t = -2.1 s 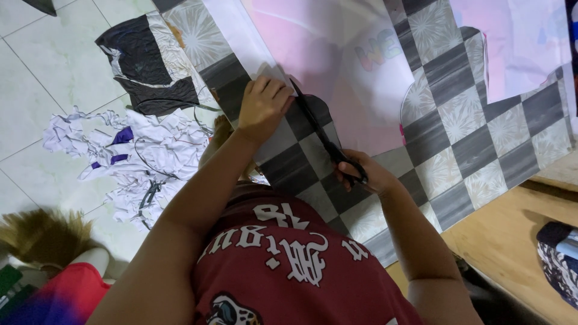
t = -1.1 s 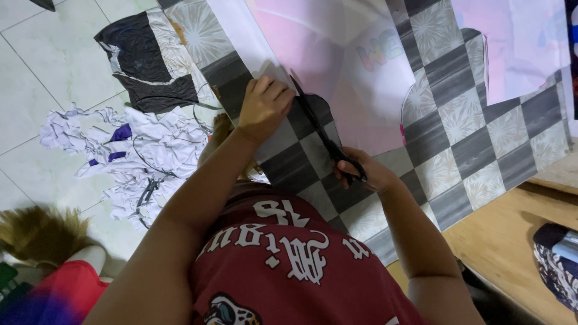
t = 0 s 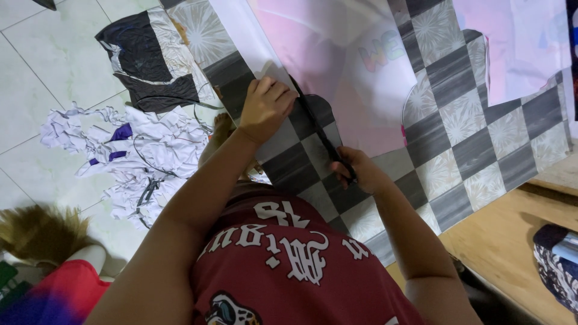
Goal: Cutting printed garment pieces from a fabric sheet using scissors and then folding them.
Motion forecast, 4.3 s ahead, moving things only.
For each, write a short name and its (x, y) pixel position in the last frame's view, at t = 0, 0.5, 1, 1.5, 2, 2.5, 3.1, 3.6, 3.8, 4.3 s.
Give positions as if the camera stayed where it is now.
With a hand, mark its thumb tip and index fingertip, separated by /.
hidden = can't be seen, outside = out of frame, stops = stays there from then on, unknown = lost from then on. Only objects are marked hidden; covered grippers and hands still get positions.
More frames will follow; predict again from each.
black tailor scissors: (323, 138) (312, 117) (310, 116) (300, 96) (298, 95) (288, 73) (274, 48) (271, 43) (262, 26) (254, 18)
long white fabric strip: (244, 38) (242, 36) (240, 34) (236, 30) (233, 29) (231, 26) (221, 8) outside outside outside
left hand: (297, 93)/(294, 96) (297, 93)/(293, 96) (295, 93)/(292, 96) (293, 93)/(291, 94) (290, 90)/(289, 92) (290, 90)/(285, 93) (282, 90)/(282, 91) (277, 88)/(276, 90) (275, 87)/(273, 90) (269, 89)/(265, 89)
right hand: (327, 161)/(335, 168) (318, 140)/(323, 151) (315, 138)/(321, 150) (304, 113)/(310, 130) (302, 110)/(310, 125) (293, 88)/(299, 104) (274, 64)/(286, 84) (274, 65)/(286, 80) (265, 44)/(277, 68) (259, 39)/(274, 60)

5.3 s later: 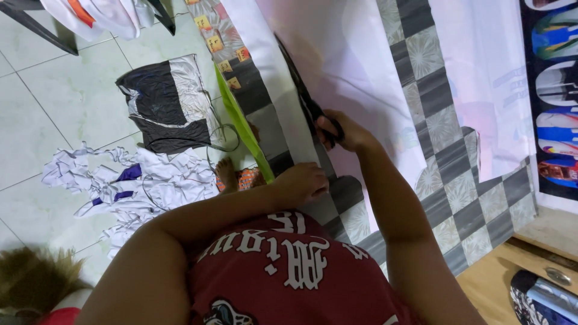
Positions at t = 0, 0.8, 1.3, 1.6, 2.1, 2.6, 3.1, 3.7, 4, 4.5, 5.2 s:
black tailor scissors: (309, 102) (300, 86) (296, 70) (294, 59) (290, 49) (276, 70) (283, 161) (324, 184) (316, 185) outside outside
long white fabric strip: (275, 77) (271, 76) (271, 76) (269, 75) (267, 75) (261, 104) hidden hidden hidden hidden hidden
left hand: (328, 189)/(318, 189) (324, 191)/(315, 191) (321, 192)/(312, 191) (317, 193)/(310, 191) (313, 193)/(306, 193) (257, 213)/(253, 205) (159, 285)/(156, 277) (243, 74)/(258, 63) outside (380, 115)/(394, 93) (473, 172)/(488, 167)
right hand: (314, 115)/(315, 129) (302, 94)/(307, 113) (296, 80)/(302, 98) (290, 69)/(298, 86) (281, 56)/(294, 74) (274, 99)/(282, 98) (300, 215)/(310, 199) (344, 231)/(353, 211) (337, 220)/(351, 202) (416, 271)/(430, 266) (511, 288)/(518, 284)

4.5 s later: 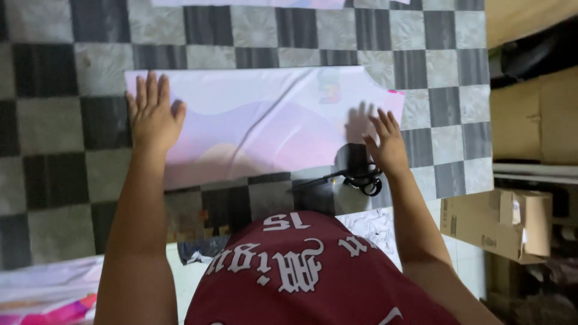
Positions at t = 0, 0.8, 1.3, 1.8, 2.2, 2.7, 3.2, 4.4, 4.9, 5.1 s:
pink fabric panel with colorful logo: (266, 122) (266, 122) (266, 122) (266, 122) (266, 122) (266, 122) (266, 122) hidden hidden (360, 143)
pale fabric panel with blue lettering: (271, 3) (271, 3) outside outside (446, 6) (467, 128) (388, 142) (363, 138) (356, 140) (367, 135)
left hand: (182, 105)/(163, 77) (304, 6)/outside unknown
right hand: (365, 135)/(370, 117) (459, 13)/(458, 5) outside outside (531, 14)/(525, 13) (564, 112)/(562, 107) (466, 106)/(462, 105) (458, 96)/(455, 93) (439, 94)/(439, 91) (449, 92)/(447, 88)

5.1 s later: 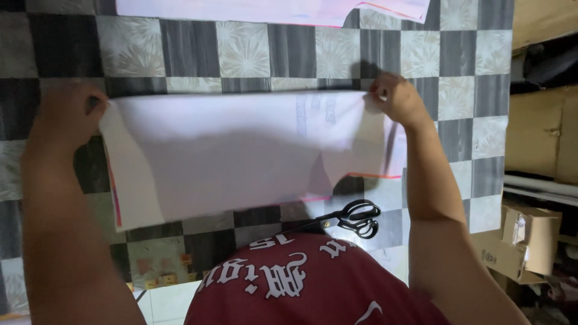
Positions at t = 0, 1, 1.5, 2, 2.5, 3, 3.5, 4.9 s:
pink fabric panel with colorful logo: (253, 162) (251, 142) (249, 151) (240, 163) (241, 152) (226, 180) (217, 178) (223, 183)
pale fabric panel with blue lettering: (253, 155) (251, 150) (249, 158) (240, 170) (242, 159) (225, 188) (218, 186) (225, 189)
left hand: (104, 101)/(103, 101) (144, 224)/(148, 218) (142, 249)/(145, 240) (143, 263)/(139, 256) (141, 260)/(135, 257) (108, 260)/(93, 249) (113, 255)/(86, 235) (116, 256)/(88, 231)
right hand: (373, 97)/(372, 92) (377, 158)/(372, 151) (426, 124)/(425, 118) (405, 133)/(410, 124) (228, 212)/(219, 204) (133, 275)/(126, 269) (285, 145)/(285, 140) (124, 277)/(121, 255)

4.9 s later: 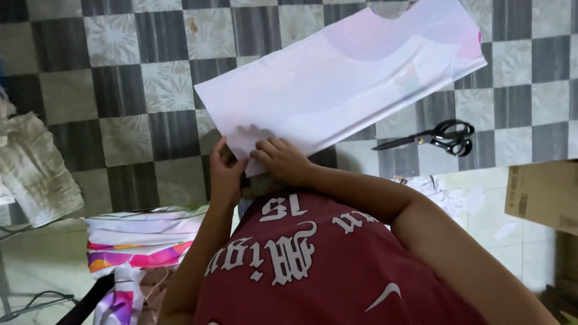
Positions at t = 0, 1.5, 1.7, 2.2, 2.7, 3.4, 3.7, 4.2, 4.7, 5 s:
pink fabric panel with colorful logo: (339, 86) (402, 35) (418, 36) (424, 30) (439, 33) (420, 5) (329, 28) (202, 61) (230, 109) (237, 92)
pale fabric panel with blue lettering: (341, 90) (402, 35) (418, 36) (424, 30) (439, 33) (420, 5) (329, 28) (202, 61) (228, 104) (237, 92)
left hand: (247, 156)/(222, 137) (457, 2)/outside (456, 4)/outside (341, 86)/(335, 84) (379, 88)/(358, 86) outside/(320, 0) unknown
right hand: (254, 173)/(252, 153) (496, 46)/(503, 39) (495, 52)/(516, 38) (430, 65)/(428, 65) (374, 30)/(374, 34) outside unknown

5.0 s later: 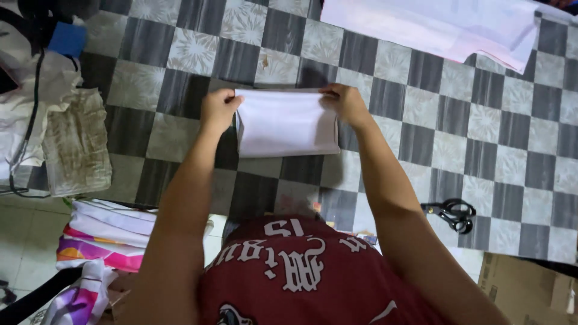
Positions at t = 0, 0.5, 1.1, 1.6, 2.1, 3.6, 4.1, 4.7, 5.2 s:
pink fabric panel with colorful logo: (287, 123) (288, 122) (279, 131) (189, 19) outside outside outside stops
pale fabric panel with blue lettering: (287, 123) (288, 122) (279, 131) (189, 19) outside outside outside stops
left hand: (243, 99)/(237, 95) (244, 104)/(246, 87) (246, 145)/(245, 137) (141, 3)/outside outside outside outside outside (178, 148)/(173, 120)
right hand: (322, 101)/(320, 93) (303, 161)/(300, 161) (281, 156)/(284, 162) (219, 8)/(225, 7) outside outside (221, 123)/(220, 108) (209, 125)/(205, 113) (217, 130)/(212, 117)

